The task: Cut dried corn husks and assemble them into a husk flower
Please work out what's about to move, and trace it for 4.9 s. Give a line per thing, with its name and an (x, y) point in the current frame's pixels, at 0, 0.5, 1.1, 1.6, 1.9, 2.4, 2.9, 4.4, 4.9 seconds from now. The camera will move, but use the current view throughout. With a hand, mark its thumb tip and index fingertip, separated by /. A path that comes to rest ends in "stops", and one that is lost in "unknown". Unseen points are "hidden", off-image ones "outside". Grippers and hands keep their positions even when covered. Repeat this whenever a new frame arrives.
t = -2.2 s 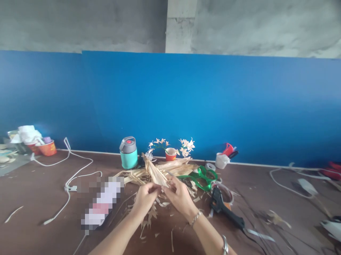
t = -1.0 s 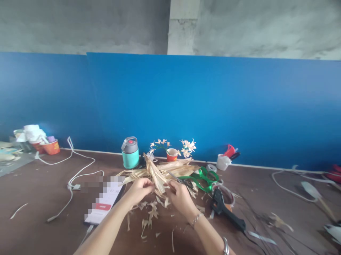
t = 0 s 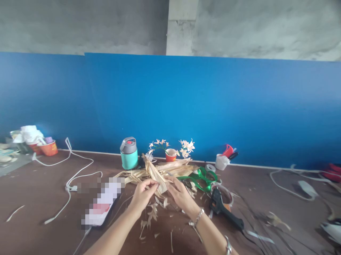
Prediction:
small dried corn husk piece: (161, 184) (157, 184) (158, 184) (155, 184) (157, 182) (155, 181) (155, 183) (158, 190) (162, 196)
left hand: (159, 184)/(160, 188) (157, 186)/(156, 192) (157, 184)/(158, 188) (155, 185)/(156, 189) (157, 183)/(157, 188) (155, 182)/(156, 186) (155, 185)/(156, 186) (158, 189)/(159, 193) (158, 198)/(159, 203)
right hand: (166, 183)/(162, 181) (163, 192)/(155, 183) (162, 191)/(155, 182) (168, 201)/(155, 182) (169, 194)/(165, 177) (162, 191)/(158, 180) (163, 194)/(153, 184) (178, 183)/(177, 191) (171, 199)/(168, 200)

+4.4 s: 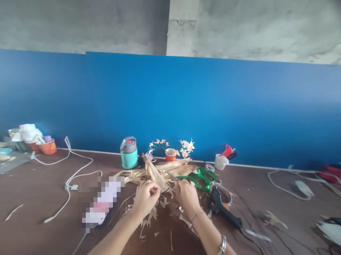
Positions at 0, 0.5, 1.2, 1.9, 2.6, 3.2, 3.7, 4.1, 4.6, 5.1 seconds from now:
small dried corn husk piece: (158, 189) (161, 195) (157, 184) (153, 179) stops
black-handled scissors: (176, 180) (176, 180) (179, 181) (166, 187) (157, 192) stops
left hand: (158, 189)/(159, 193) (157, 198)/(159, 203) (157, 185)/(158, 188) (152, 179)/(153, 183) (153, 180)/(154, 183) (154, 179)/(154, 183) (151, 178)/(152, 181) stops
right hand: (178, 183)/(176, 191) (170, 199)/(168, 200) (186, 186)/(181, 180) (166, 190)/(166, 185) (153, 199)/(157, 192) (154, 199)/(156, 193) stops

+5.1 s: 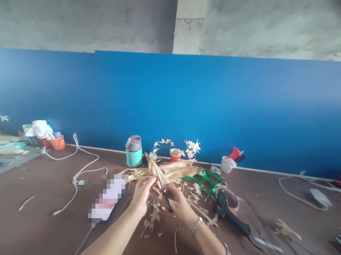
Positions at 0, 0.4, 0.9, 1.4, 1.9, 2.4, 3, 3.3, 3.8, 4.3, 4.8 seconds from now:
small dried corn husk piece: (157, 179) (157, 179) (158, 180) (160, 182) (166, 185) (167, 184) (160, 182) stops
black-handled scissors: (164, 191) (164, 191) (166, 192) (170, 186) (174, 184) (174, 184) (166, 191) stops
left hand: (156, 177)/(157, 181) (156, 177)/(157, 183) (157, 177)/(157, 183) (159, 181)/(159, 183) (167, 188)/(165, 187) (166, 184)/(164, 188) (160, 180)/(160, 185) stops
right hand: (159, 198)/(162, 195) (159, 198)/(162, 195) (160, 198)/(163, 194) (163, 191)/(165, 185) (166, 187)/(169, 189) (166, 185)/(168, 189) (158, 197)/(160, 197) (158, 199)/(160, 198) stops

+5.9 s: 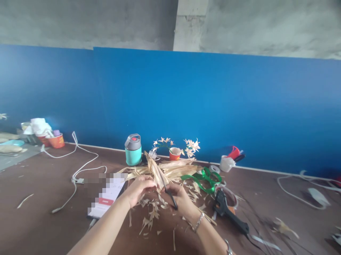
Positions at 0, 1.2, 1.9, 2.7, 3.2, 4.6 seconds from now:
small dried corn husk piece: (158, 186) (159, 183) (159, 183) (163, 184) (160, 182) (167, 193)
black-handled scissors: (167, 190) (165, 193) (165, 193) (176, 182) (184, 182) (188, 183)
left hand: (155, 185)/(156, 187) (159, 182)/(158, 186) (158, 182)/(158, 186) (162, 185)/(161, 186) (158, 184)/(161, 184) (161, 196)/(168, 196)
right hand: (160, 196)/(162, 194) (158, 199)/(160, 198) (159, 198)/(161, 198) (168, 184)/(172, 185) (183, 187)/(186, 183) (185, 186)/(182, 182)

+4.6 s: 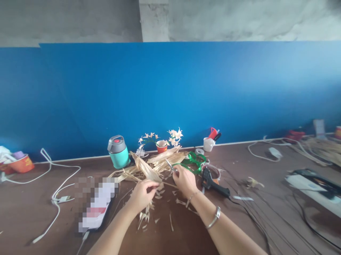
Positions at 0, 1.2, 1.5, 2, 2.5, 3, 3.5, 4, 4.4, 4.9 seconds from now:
small dried corn husk piece: (160, 184) (152, 181) (153, 182) (154, 184) (154, 186) (155, 186) (154, 183) (156, 182) stops
left hand: (154, 189)/(161, 187) (147, 185)/(154, 182) (142, 191)/(154, 182) (145, 190)/(152, 188) (148, 190)/(150, 191) (149, 191)/(150, 192) (153, 187)/(153, 190) (150, 185)/(153, 182) (153, 182)/(154, 185) (154, 183)/(157, 182)
right hand: (175, 174)/(172, 171) (170, 178)/(166, 173) (170, 181)/(162, 181) (166, 188)/(160, 187) (166, 193)/(162, 192) (165, 188)/(161, 188) (160, 187)/(157, 188) (161, 182)/(161, 186) (164, 182)/(160, 178) (162, 181)/(161, 183)

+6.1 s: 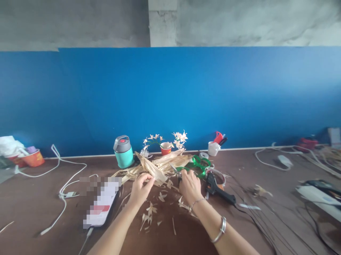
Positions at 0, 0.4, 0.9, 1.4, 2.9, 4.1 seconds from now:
small dried corn husk piece: (154, 178) (155, 179) (160, 184) (156, 179) (153, 180) (160, 182)
black-handled scissors: (178, 173) (176, 170) (163, 183) (163, 183) (158, 188) (166, 178)
left hand: (153, 179)/(154, 184) (154, 179)/(154, 184) (156, 187)/(159, 189) (154, 177)/(154, 179) (151, 177)/(150, 180) (159, 183)/(158, 185)
right hand: (185, 181)/(183, 177) (179, 177)/(176, 170) (162, 187)/(160, 177) (158, 189)/(162, 181) (157, 195)/(159, 190) (160, 186)/(164, 178)

